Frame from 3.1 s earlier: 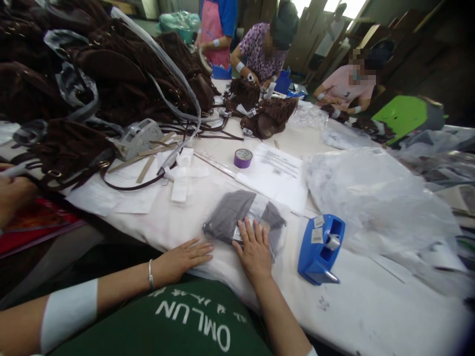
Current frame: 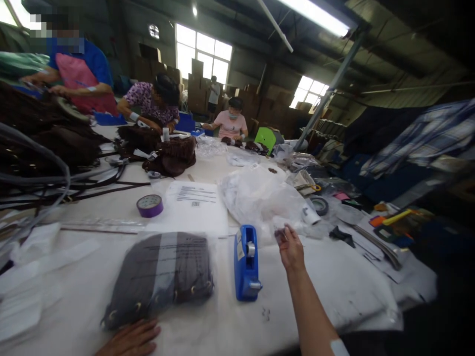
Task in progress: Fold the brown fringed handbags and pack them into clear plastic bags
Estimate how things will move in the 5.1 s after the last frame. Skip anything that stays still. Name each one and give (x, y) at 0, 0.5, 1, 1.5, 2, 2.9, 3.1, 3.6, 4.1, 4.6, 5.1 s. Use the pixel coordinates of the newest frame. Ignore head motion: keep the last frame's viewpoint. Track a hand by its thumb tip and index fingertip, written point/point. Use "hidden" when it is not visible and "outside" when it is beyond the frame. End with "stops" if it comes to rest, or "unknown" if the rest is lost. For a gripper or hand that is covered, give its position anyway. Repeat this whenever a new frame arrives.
brown fringed handbag: (162, 277) (162, 277) (163, 281) (164, 286) (164, 286) (166, 294) (168, 291) (166, 294) (166, 292) (163, 298) (157, 301)
clear plastic bag: hidden (152, 313) (152, 299) (171, 300) (169, 303) (172, 308) (172, 304) (170, 307) (171, 304) (165, 310) (159, 312)
right hand: (285, 227)/(285, 226) outside unknown

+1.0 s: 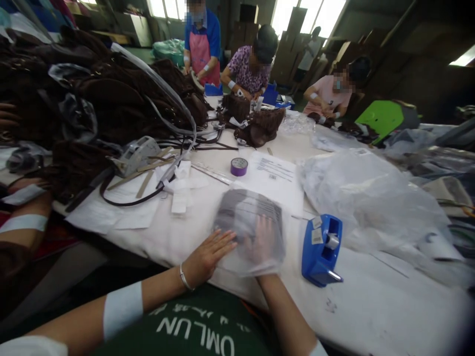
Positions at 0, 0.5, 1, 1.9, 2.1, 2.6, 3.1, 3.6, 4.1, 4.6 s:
brown fringed handbag: (250, 224) (254, 225) (254, 225) (253, 231) (254, 230) (253, 232) (252, 231) (249, 233) stops
clear plastic bag: (249, 229) (252, 238) (252, 239) (254, 243) (254, 241) (252, 242) (253, 240) (249, 241) stops
left hand: (214, 257)/(238, 248) (193, 270)/(221, 265) (201, 267)/(213, 267) (248, 247)/(240, 246) (247, 246)/(240, 244) (248, 247)/(240, 244) (248, 246)/(240, 244) (247, 247)/(240, 244) (232, 240)/(228, 238) (230, 237)/(226, 236)

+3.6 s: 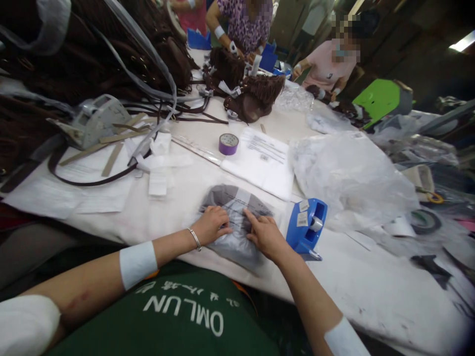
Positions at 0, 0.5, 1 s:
left hand: (233, 231)/(226, 228) (217, 225)/(213, 223) (215, 221)/(211, 220)
right hand: (249, 233)/(245, 208) (252, 222)/(252, 221) unknown

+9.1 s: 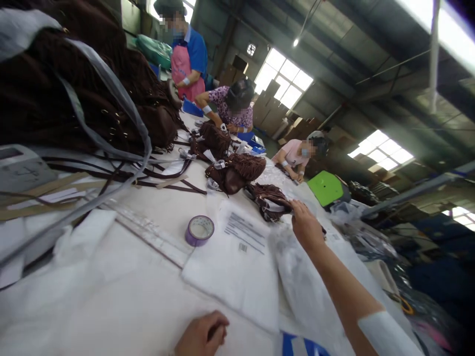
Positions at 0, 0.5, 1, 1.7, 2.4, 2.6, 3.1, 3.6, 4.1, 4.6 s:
brown fringed handbag: (271, 203) outside outside outside outside outside outside outside outside outside
right hand: (296, 217)/(290, 202) outside unknown

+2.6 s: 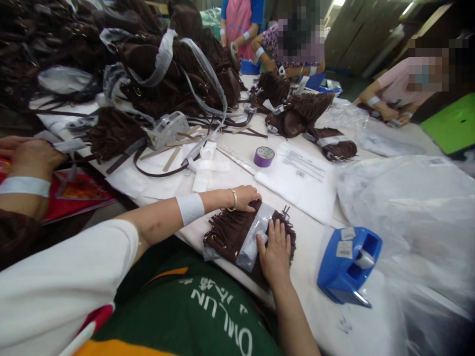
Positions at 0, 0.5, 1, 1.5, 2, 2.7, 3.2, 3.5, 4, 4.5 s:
left hand: (254, 211)/(261, 203) (224, 201)/(222, 201) (245, 199)/(244, 200) (248, 200)/(249, 199) (253, 211)/(258, 198) (254, 221)/(259, 205) stops

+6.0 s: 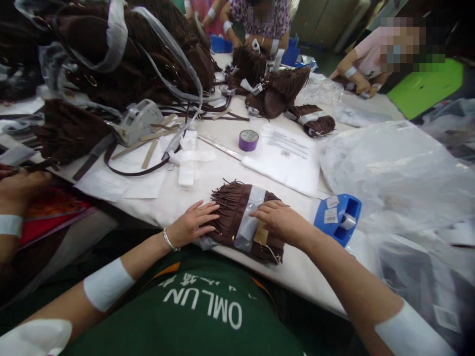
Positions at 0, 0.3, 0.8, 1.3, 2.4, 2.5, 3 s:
left hand: (212, 228)/(220, 218) (218, 211)/(224, 204) (210, 198)/(216, 196) (204, 196)/(211, 199) (216, 194)/(226, 198) (233, 192)/(243, 188) (231, 190)/(235, 188)
right hand: (265, 225)/(252, 217) (269, 214)/(274, 196) (245, 222)/(254, 203) stops

